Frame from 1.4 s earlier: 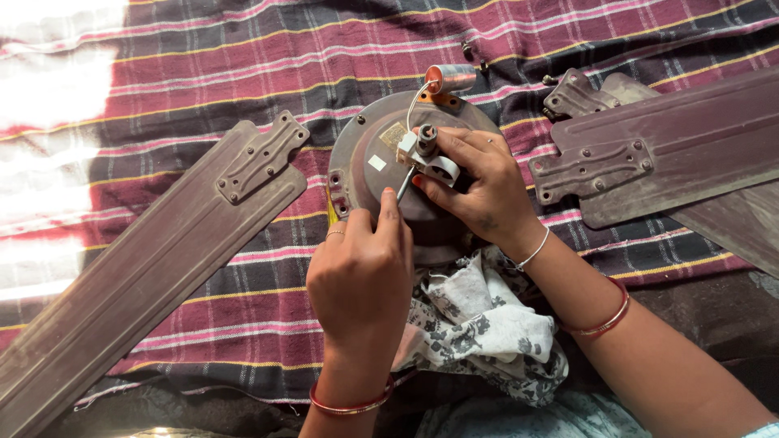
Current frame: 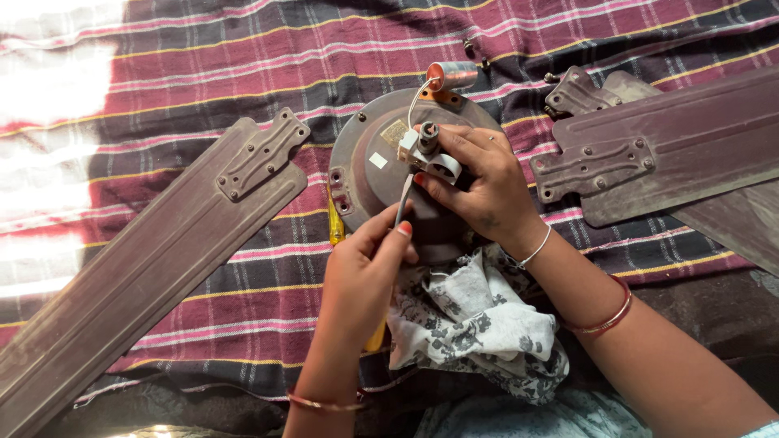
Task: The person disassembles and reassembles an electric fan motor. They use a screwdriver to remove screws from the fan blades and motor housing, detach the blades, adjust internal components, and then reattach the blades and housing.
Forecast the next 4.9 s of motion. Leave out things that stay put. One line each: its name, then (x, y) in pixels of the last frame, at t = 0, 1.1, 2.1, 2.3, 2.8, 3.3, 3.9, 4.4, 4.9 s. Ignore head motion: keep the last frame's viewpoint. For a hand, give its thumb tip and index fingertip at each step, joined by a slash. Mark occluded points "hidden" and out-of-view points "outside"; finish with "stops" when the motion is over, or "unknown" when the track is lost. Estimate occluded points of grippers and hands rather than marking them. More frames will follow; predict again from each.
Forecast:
yellow-handled screwdriver: (396, 231) (401, 196) (404, 196) (404, 198) (393, 260) (397, 228) (401, 192) (393, 259) (372, 236)
left hand: (406, 223)/(413, 200) (394, 236)/(384, 193) (405, 222)/(396, 198) (406, 220)/(395, 197) (390, 213)/(409, 201) (407, 231)/(399, 207) (397, 222)/(391, 190) (390, 213)/(400, 189) (401, 217)/(393, 190)

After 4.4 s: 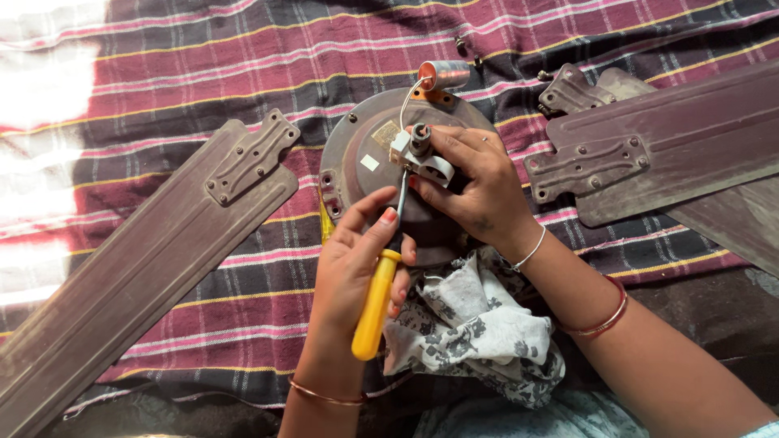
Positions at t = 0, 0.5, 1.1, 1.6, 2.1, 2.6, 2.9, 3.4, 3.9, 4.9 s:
yellow-handled screwdriver: (387, 262) (366, 239) (386, 187) (390, 184) (365, 198) (373, 178) (369, 177) (356, 166) (348, 167) (379, 181)
white plastic clip with terminal block: (420, 161) (419, 161) (426, 165) (421, 167) (419, 163) (423, 162) (419, 160) (412, 141) (442, 97) (490, 131)
silver cylindrical capacitor: (444, 74) (444, 74) (444, 74) (444, 74) (444, 74) (444, 74) (442, 77) (424, 84) (422, 78) (435, 80)
left hand: (383, 215)/(394, 191) (394, 219)/(386, 192) (411, 174)/(395, 163) (406, 173)/(395, 182) (386, 182)/(383, 183) (396, 164)/(390, 148) (392, 165)/(387, 152) (387, 149)/(382, 137) (380, 150)/(372, 134) (402, 179)/(398, 146)
right hand: (418, 186)/(422, 134) (418, 189)/(423, 136) (417, 186)/(421, 137) (416, 192)/(425, 138) (416, 189)/(421, 122) (425, 177)/(440, 146) (428, 176)/(438, 156) (424, 156)/(432, 133) (463, 94)/(463, 78) (515, 141)/(510, 130)

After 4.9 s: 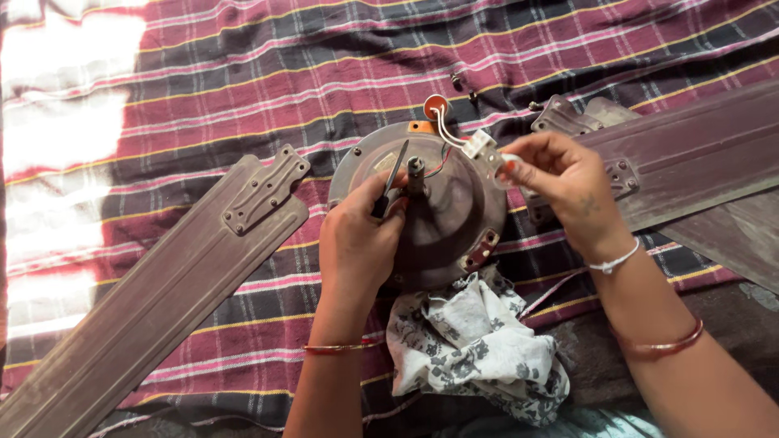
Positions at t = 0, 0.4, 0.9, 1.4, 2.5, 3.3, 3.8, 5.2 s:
yellow-handled screwdriver: (382, 204) (388, 208) (332, 241) (293, 274) (397, 193) (388, 158) (373, 181) (306, 260)
white plastic clip with terminal block: (489, 156) (494, 163) (483, 153) (465, 133) (460, 120) (402, 136) (351, 149) (355, 150)
silver cylindrical capacitor: (436, 108) (443, 109) (437, 107) (424, 108) (426, 107) (330, 144) (327, 159) (328, 167)
left hand: (405, 203)/(401, 171) (408, 201)/(401, 177) (359, 228)/(351, 206) (314, 259)/(301, 247) (424, 189)/(418, 150) (427, 165)/(399, 170) (393, 168)/(386, 157) (326, 244)/(315, 227)
right hand: (514, 165)/(509, 154) (510, 176)/(515, 169) (504, 175)/(509, 160) (517, 167)/(517, 152) (455, 156)/(457, 129) (436, 186)/(431, 167) (441, 188)/(431, 166) (519, 185)/(509, 149)

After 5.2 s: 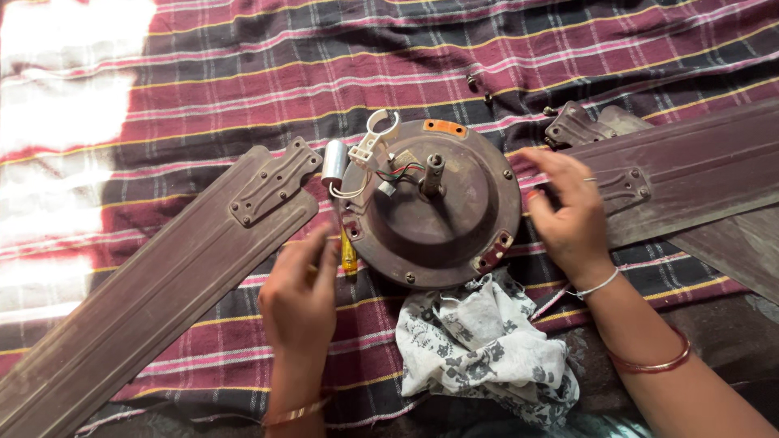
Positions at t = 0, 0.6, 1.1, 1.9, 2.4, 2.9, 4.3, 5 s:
yellow-handled screwdriver: (315, 258) (344, 261) (378, 295) (397, 286) (403, 292) (409, 297) (396, 302) (364, 345)
left hand: (336, 243)/(325, 225) (315, 300)/(327, 269) (363, 324)/(371, 288) (369, 325)/(367, 306) (395, 335)/(392, 332) (373, 347)/(371, 346) (387, 326)/(359, 333) (382, 299)/(351, 310)
right hand: (535, 191)/(527, 154) (435, 330)/(421, 317) (440, 326)/(427, 314) (439, 326)/(430, 316) (443, 330)/(434, 314) (439, 330)/(430, 318) (436, 335)/(428, 327) (436, 338)/(425, 328)

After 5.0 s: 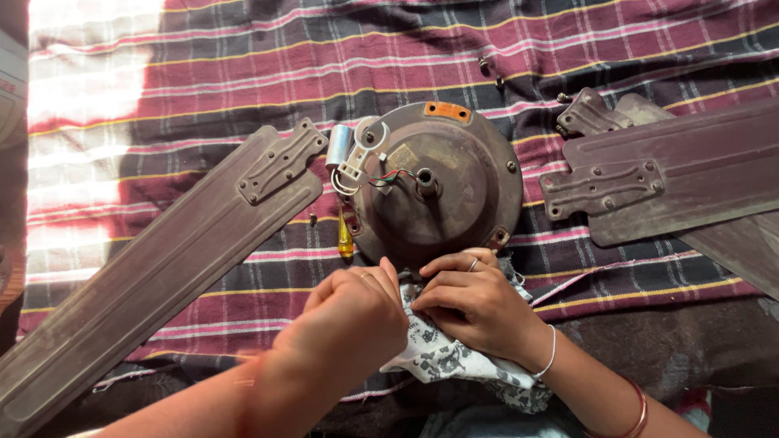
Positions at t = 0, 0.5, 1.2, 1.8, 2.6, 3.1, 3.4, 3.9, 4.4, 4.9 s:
yellow-handled screwdriver: (355, 321) (329, 352) (400, 277) (381, 287) (489, 150) (511, 186) (507, 193) (516, 186) hidden hidden
left hand: (374, 278)/(344, 287) (360, 301)/(354, 274) (366, 321)/(364, 312) (382, 301)/(345, 315) (473, 167)/(478, 128) (485, 214)/(475, 206) (472, 219)/(461, 219) (478, 212)/(465, 215) (504, 247)/(515, 217) (500, 239)/(506, 196)
right hand: (429, 319)/(418, 309) (423, 318)/(414, 306) (423, 317)/(414, 306) (420, 315)/(416, 306) (510, 173)/(517, 141) (497, 202)/(506, 171) (488, 208)/(500, 166) (488, 215)/(506, 163) (487, 215)/(483, 204) (481, 207)/(484, 187)

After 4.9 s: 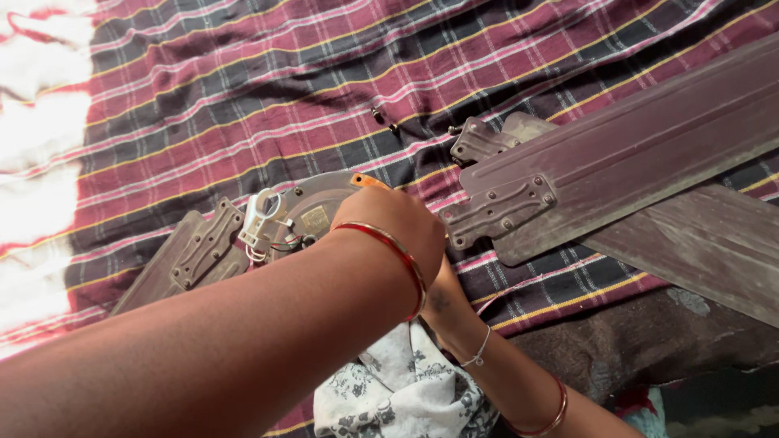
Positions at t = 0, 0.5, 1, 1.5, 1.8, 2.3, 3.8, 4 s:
left hand: (395, 301)/(402, 249) (366, 272)/(361, 251) (372, 267)/(363, 267) (343, 271)/(331, 276) (360, 277)/(347, 272) (374, 292)/(373, 282) (377, 319)/(369, 278) (348, 313)/(357, 279)
right hand: (392, 259)/(408, 228) (370, 283)/(405, 211) (369, 272)/(403, 205) (365, 276)/(400, 210) (367, 281)/(403, 211) (379, 269)/(406, 215) (377, 275)/(410, 209) (368, 278)/(409, 210)

